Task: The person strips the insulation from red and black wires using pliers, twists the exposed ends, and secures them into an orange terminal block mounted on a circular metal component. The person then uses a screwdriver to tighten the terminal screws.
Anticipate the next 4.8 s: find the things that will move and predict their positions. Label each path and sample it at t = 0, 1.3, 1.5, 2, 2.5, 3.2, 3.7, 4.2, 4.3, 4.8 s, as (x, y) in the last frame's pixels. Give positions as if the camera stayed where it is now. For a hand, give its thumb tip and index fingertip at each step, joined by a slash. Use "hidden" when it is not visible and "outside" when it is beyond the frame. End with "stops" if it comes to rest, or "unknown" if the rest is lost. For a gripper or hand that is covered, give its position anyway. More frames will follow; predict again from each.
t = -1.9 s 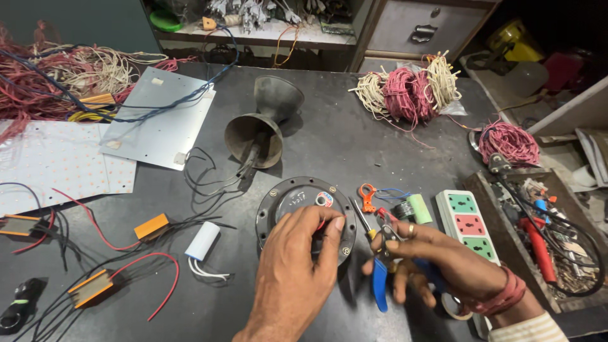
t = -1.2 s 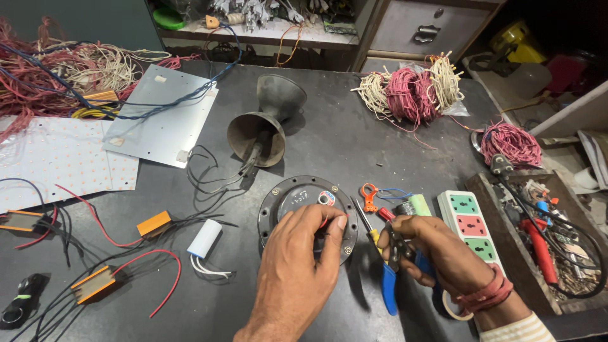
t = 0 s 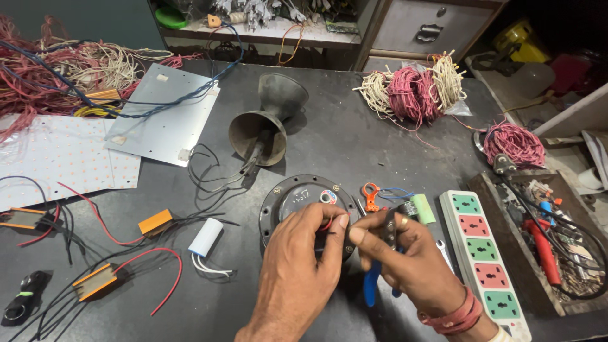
blue-handled wire stripping pliers: (385, 249) (405, 220) (405, 218) (383, 234) (372, 229) (366, 230) (362, 230) stops
right hand: (361, 236)/(353, 233) (390, 226)/(385, 216) (391, 216)/(392, 215) (376, 232)/(378, 206) (362, 236)/(367, 199) (356, 235)/(366, 210) (351, 234)/(363, 222) (352, 234)/(363, 221) (353, 234)/(365, 212) (351, 233)/(360, 206)

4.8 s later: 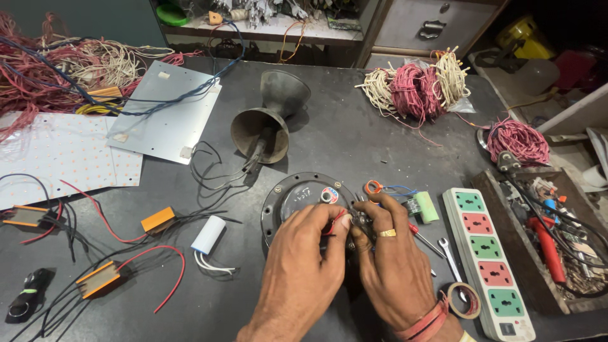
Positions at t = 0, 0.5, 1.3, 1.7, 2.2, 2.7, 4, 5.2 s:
blue-handled wire stripping pliers: (363, 224) (363, 225) (361, 227) (359, 223) (359, 221) (362, 221) (407, 232) (427, 241)
right hand: (354, 231)/(363, 204) (352, 232)/(361, 205) (352, 231)/(363, 220) (351, 230)/(359, 207) (351, 231)/(357, 206) (357, 228)/(360, 215) (386, 219)/(390, 207) (371, 222)/(363, 223)

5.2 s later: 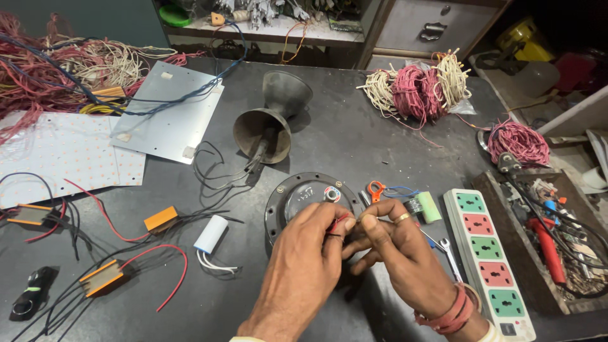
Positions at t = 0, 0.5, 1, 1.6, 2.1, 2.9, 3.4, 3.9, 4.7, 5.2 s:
red and black motor wires: (338, 224) (333, 227) (333, 224) (333, 223) (330, 217) (330, 223) (330, 228) (335, 227) (336, 224) (323, 222)
left hand: (340, 224)/(342, 219) (342, 222)/(340, 218) (343, 222)/(342, 219) (341, 225)/(342, 217) (336, 224)/(336, 213) (341, 227)/(323, 216) (337, 233)/(323, 221) (337, 237)/(327, 225) (340, 233)/(332, 226) (336, 220)/(332, 218)
right hand: (373, 222)/(364, 223) (417, 188)/(405, 192) (369, 228)/(359, 215) (368, 228)/(358, 220) (371, 234)/(364, 220) (357, 235)/(360, 222) (357, 237)/(354, 223) (360, 241)/(352, 223) (355, 238)/(353, 231) (353, 234)/(365, 224)

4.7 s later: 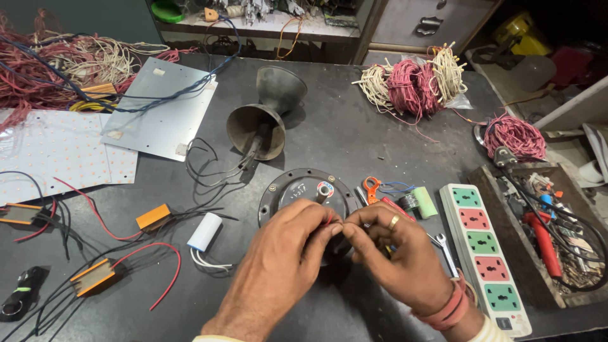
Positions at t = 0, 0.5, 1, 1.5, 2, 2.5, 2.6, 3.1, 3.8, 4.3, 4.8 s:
red and black motor wires: (331, 220) (317, 218) (321, 220) (324, 219) (324, 211) (321, 217) stops
left hand: (334, 229)/(327, 222) (330, 216)/(327, 215) (333, 221)/(331, 222) stops
right hand: (350, 234)/(348, 228) (348, 230)/(360, 220) (349, 226)/(355, 212) (351, 227)/(357, 219) (364, 221)/(354, 211) (350, 228)/(354, 215) (350, 231)/(357, 223) (365, 231)/(373, 214) (364, 224)/(352, 233) (351, 230)/(357, 220) (361, 222)/(362, 207)

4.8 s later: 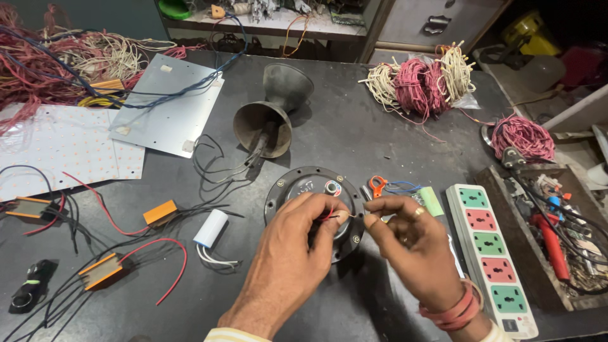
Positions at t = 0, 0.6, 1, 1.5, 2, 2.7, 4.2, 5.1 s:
red and black motor wires: (329, 217) (330, 218) (328, 217) (331, 218) (329, 218) (332, 216) (321, 212) (313, 205)
left hand: (336, 220)/(335, 218) (335, 220)/(337, 214) (336, 218)/(335, 214) (340, 222)/(338, 218) (338, 218)/(337, 215) (344, 220)/(339, 213) (324, 214)/(314, 201) (324, 214)/(317, 193)
right hand: (367, 221)/(367, 206) (358, 221)/(351, 221) (362, 225)/(367, 203) (360, 225)/(360, 225) (358, 229)/(365, 204) (382, 209)/(368, 224) (396, 191)/(398, 180) (387, 201)/(379, 180)

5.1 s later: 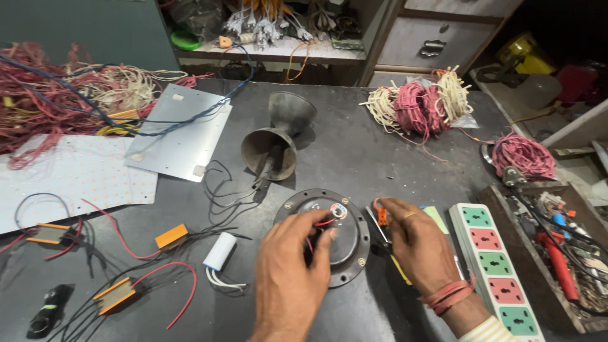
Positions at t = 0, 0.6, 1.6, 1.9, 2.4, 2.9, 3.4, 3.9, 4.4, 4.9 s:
orange terminal block with ring: (382, 213) (435, 200) (385, 220) (381, 217) (364, 214) (363, 225) (353, 220) (347, 216) (347, 213) (351, 208)
round black metal fan motor: (321, 237) (320, 237) (321, 220) stops
red and black motor wires: (319, 226) (313, 200) stops
left hand: (330, 235)/(322, 214) (329, 246)/(286, 200) (312, 224)/(283, 197) (304, 232)/(286, 188) (352, 243)/(324, 183) (361, 252)/(359, 230) (351, 235)/(336, 218) (350, 240)/(325, 217) (334, 237)/(327, 208) (333, 227)/(327, 214)
right hand: (392, 220)/(383, 199) (453, 195)/(453, 187) (396, 208)/(389, 199) (397, 206)/(391, 192) (379, 223)/(379, 204) (370, 228)/(371, 208) (375, 222)/(369, 197) (371, 223)/(362, 212) (368, 224)/(365, 206) (366, 206)/(361, 190)

